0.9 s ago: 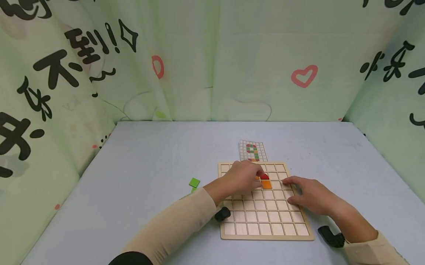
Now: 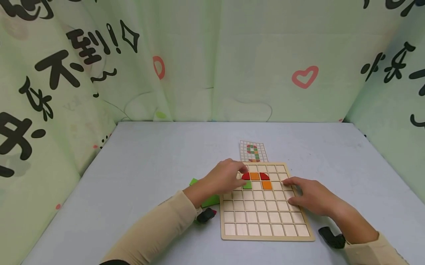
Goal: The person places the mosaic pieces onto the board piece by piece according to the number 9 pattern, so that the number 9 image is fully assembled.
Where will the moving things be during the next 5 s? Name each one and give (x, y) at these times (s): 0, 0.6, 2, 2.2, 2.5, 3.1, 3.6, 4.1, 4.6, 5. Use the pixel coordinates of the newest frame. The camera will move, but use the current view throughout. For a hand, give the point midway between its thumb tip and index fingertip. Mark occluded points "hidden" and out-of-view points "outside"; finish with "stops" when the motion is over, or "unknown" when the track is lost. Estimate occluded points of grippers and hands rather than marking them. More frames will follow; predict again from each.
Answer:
green square tile: (193, 182) (193, 182) (193, 182) (196, 182) (196, 181) (196, 180) (196, 180) (197, 179) (206, 178) (213, 179)
left hand: (254, 177) (240, 173) (209, 177) (208, 178) (206, 179) (205, 179) (204, 179) (205, 178) (214, 177) (221, 178)

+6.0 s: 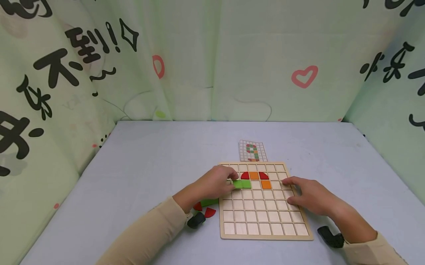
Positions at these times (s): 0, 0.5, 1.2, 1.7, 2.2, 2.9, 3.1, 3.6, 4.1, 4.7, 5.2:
green square tile: (237, 184) (246, 187) (255, 189) (260, 190) (261, 190) (265, 191) (267, 192) stops
left hand: (244, 183) (253, 185) (262, 186) (266, 187) (268, 187) (272, 188) (273, 189) stops

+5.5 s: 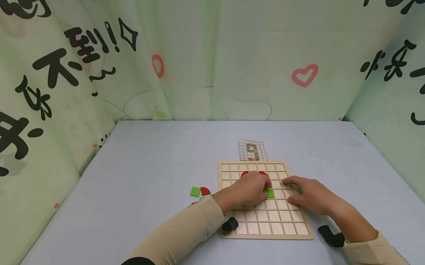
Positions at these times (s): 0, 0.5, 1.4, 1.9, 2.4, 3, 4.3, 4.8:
left hand: (274, 191) (275, 191) (266, 188) (255, 185) (244, 183) (231, 180) (226, 192) (225, 193)

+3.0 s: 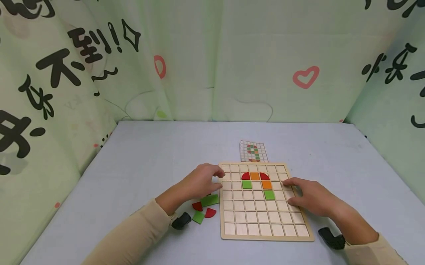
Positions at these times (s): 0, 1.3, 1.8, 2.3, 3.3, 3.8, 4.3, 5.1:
green square tile: (214, 199) (214, 199) (215, 196) (214, 195) (218, 192) (225, 190) (233, 190) (246, 190)
left hand: (232, 181) (226, 192) (226, 194) (225, 193) (229, 190) (235, 188) (243, 188) (255, 187)

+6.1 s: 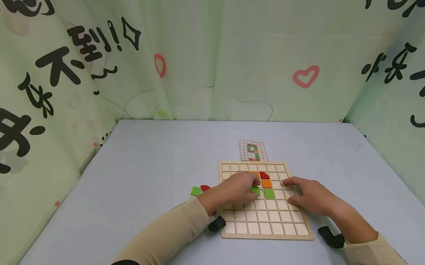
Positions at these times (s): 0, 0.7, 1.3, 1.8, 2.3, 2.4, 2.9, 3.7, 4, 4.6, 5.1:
left hand: (264, 188) (267, 189) (268, 190) (268, 190) (268, 191) (268, 191) (269, 191) (268, 189) (265, 186) (251, 184) (240, 185)

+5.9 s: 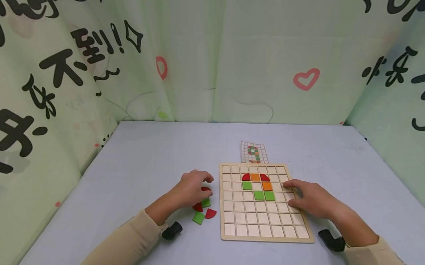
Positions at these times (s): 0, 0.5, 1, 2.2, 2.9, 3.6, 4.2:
green square tile: (196, 192) (196, 192) (196, 192) (196, 191) (200, 188) (213, 188) (224, 188)
left hand: (222, 187) (212, 188) (207, 190) (203, 189) (207, 187) (221, 186) (231, 187)

